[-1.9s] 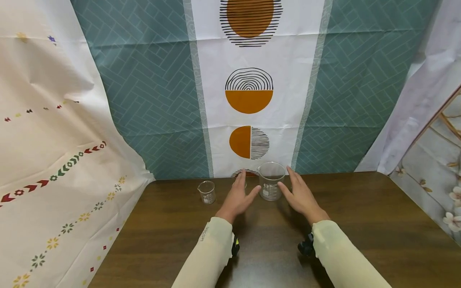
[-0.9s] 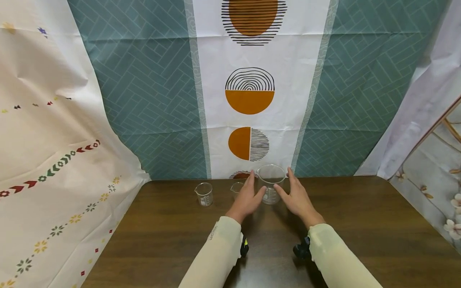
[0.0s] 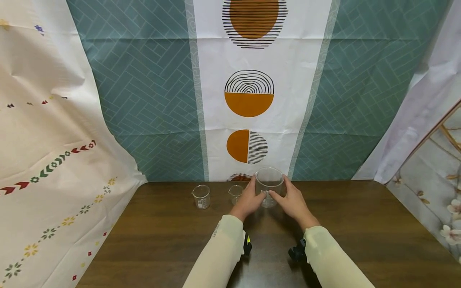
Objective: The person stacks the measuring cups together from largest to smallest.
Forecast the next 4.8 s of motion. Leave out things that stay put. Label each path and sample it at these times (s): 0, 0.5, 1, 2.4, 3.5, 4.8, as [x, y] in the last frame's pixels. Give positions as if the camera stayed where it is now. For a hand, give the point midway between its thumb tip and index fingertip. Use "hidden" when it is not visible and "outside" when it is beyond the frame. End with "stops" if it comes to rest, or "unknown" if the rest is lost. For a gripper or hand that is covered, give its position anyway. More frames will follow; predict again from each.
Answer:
large clear glass beaker: [269, 186] [269, 187] [269, 188] [261, 200] [243, 208] [215, 226]
left hand: [258, 182] [261, 181] [262, 183] [252, 193] [233, 204] [204, 222]
right hand: [274, 183] [274, 183] [274, 184] [264, 194] [247, 206] [221, 223]

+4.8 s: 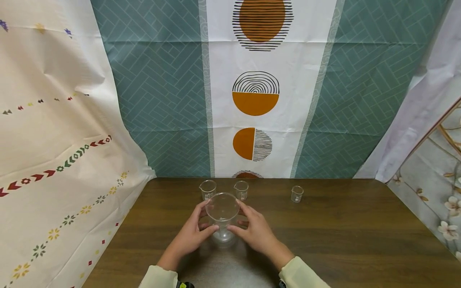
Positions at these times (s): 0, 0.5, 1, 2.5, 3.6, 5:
large clear glass beaker: [223, 217] [219, 224] [217, 228] stops
left hand: [212, 213] [208, 220] [205, 224] [212, 220] [213, 224] [212, 224]
right hand: [229, 214] [225, 221] [223, 225] [223, 225] [226, 223] [226, 200]

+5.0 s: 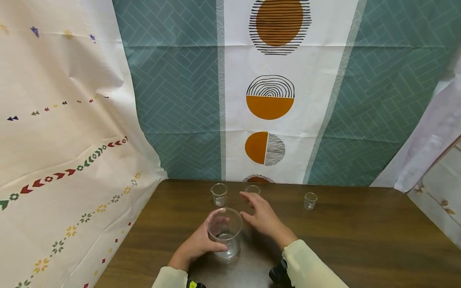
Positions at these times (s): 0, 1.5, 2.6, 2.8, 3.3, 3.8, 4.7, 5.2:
right hand: [238, 204] [231, 192] [220, 190] [219, 190] [213, 190] [212, 191] [216, 194] [217, 194]

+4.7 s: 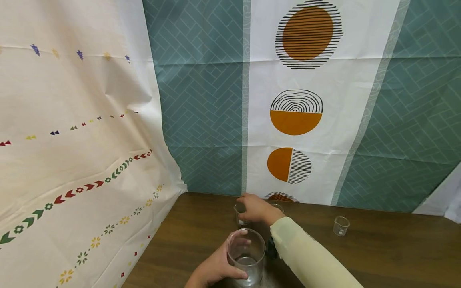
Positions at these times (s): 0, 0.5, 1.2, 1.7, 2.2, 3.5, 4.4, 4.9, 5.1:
medium clear glass beaker: [241, 214] [244, 214] [250, 212] [252, 212] [253, 212] [255, 213] [250, 224] [247, 231] [246, 233]
right hand: [236, 209] [238, 210] [243, 208] [245, 207] [246, 206] [247, 207] [242, 219] [240, 228] [240, 231]

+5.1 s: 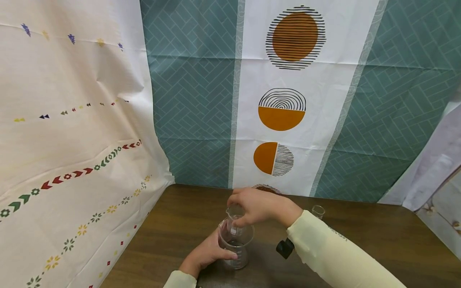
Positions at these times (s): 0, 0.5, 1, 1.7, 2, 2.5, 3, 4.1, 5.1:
medium clear glass beaker: [236, 219] [234, 227] [234, 234] [234, 238] [233, 238] [233, 239] [233, 241] [233, 244] [234, 246]
right hand: [229, 218] [228, 225] [227, 231] [227, 237] [226, 237] [226, 239] stops

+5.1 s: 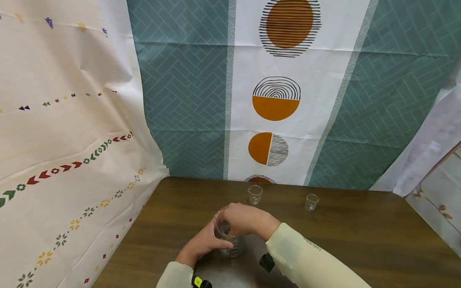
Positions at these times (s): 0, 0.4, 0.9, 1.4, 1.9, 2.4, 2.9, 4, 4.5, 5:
right hand: [221, 234] [222, 234] [222, 235] [222, 236] [222, 236] [221, 236] [221, 236] [223, 233] [227, 230] [230, 221]

